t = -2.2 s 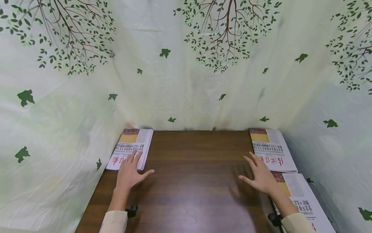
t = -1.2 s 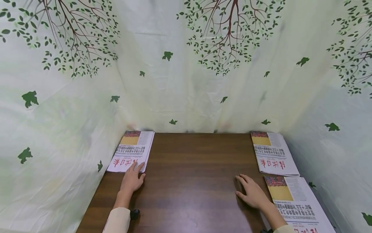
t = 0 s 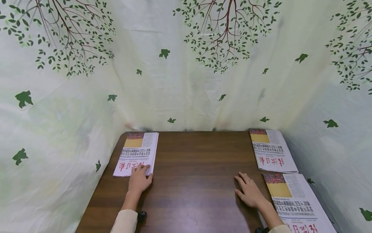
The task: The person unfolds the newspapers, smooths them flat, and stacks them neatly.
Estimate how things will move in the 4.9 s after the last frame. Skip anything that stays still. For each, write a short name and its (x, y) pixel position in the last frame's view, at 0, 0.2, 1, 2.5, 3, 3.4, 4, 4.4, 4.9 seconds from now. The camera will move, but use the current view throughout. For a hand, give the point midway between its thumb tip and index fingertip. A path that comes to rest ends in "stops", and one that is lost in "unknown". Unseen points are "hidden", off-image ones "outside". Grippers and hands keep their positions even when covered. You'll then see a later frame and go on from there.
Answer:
Chinese newspaper with red masthead: (137, 153) (141, 154) (159, 156) (194, 170) (200, 173) stops
left hand: (146, 170) (149, 171) (168, 174) (206, 192) (211, 197) (211, 198) (209, 194) (209, 194) (206, 190)
right hand: (230, 183) (229, 183) (224, 181) (213, 187) (214, 189) (214, 190) (213, 188) (212, 189) (210, 190)

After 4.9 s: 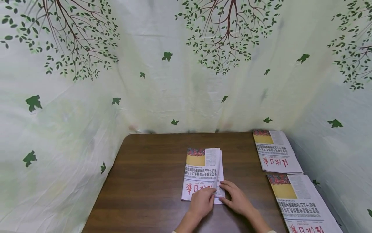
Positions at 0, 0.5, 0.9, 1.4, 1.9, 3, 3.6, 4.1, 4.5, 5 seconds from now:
left hand: (210, 192) (202, 189) (194, 187) (184, 185) (176, 187) (158, 190) (156, 193) stops
right hand: (214, 192) (217, 192) (219, 193) (224, 194) (226, 194) (231, 194) stops

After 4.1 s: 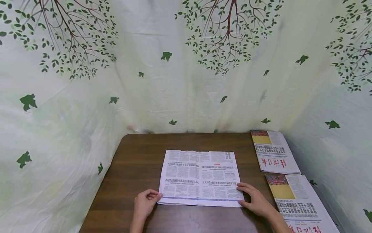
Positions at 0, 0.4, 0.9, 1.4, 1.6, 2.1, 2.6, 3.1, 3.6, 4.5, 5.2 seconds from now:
Chinese newspaper with red masthead: (200, 177) (200, 178) (201, 178) (201, 179) (201, 179) (201, 179) (202, 180) (202, 181) (202, 182) (204, 186) (204, 192)
left hand: (155, 194) (155, 194) (153, 193) (156, 191) (157, 193) (159, 192) (162, 192) (162, 189) (161, 185) (158, 188) (154, 178)
right hand: (231, 195) (232, 194) (232, 194) (232, 194) (232, 194) (232, 194) (233, 194) (236, 188) (234, 187) (237, 186) (239, 180)

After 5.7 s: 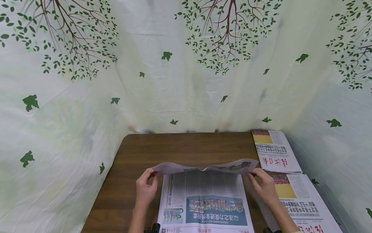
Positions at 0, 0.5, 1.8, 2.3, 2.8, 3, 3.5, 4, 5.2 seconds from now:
Chinese newspaper with red masthead: (204, 194) (204, 196) (203, 188) (203, 189) (203, 178) (203, 175) stops
left hand: (154, 173) (154, 171) (158, 164) (158, 167) (160, 165) (160, 166) (162, 167) (162, 168) (166, 171)
right hand: (243, 174) (240, 173) (232, 168) (233, 171) (236, 169) (234, 170) (232, 168) stops

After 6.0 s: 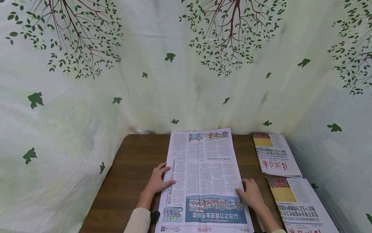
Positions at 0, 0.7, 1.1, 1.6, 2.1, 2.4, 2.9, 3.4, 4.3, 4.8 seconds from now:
left hand: (168, 174) (168, 174) (168, 174) (169, 173) (193, 181) (201, 184) (222, 180) (229, 179) (226, 180) (225, 181)

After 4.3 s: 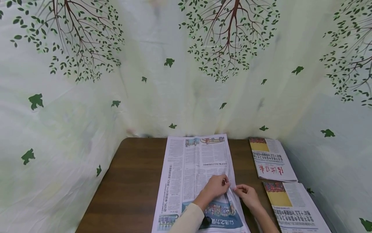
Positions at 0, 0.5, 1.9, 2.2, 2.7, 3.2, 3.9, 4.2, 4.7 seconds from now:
Chinese newspaper with red masthead: (198, 179) (197, 181) (199, 180) (200, 180) (203, 180) (205, 180) (206, 180) (205, 180) (201, 182)
left hand: (223, 184) (222, 184) (216, 183) (212, 182) (203, 179) (188, 175) (171, 175) (163, 176) (153, 179)
right hand: (229, 189) (229, 186) (228, 186) (230, 186) (233, 185) (234, 186) (236, 186) (239, 185) (245, 186)

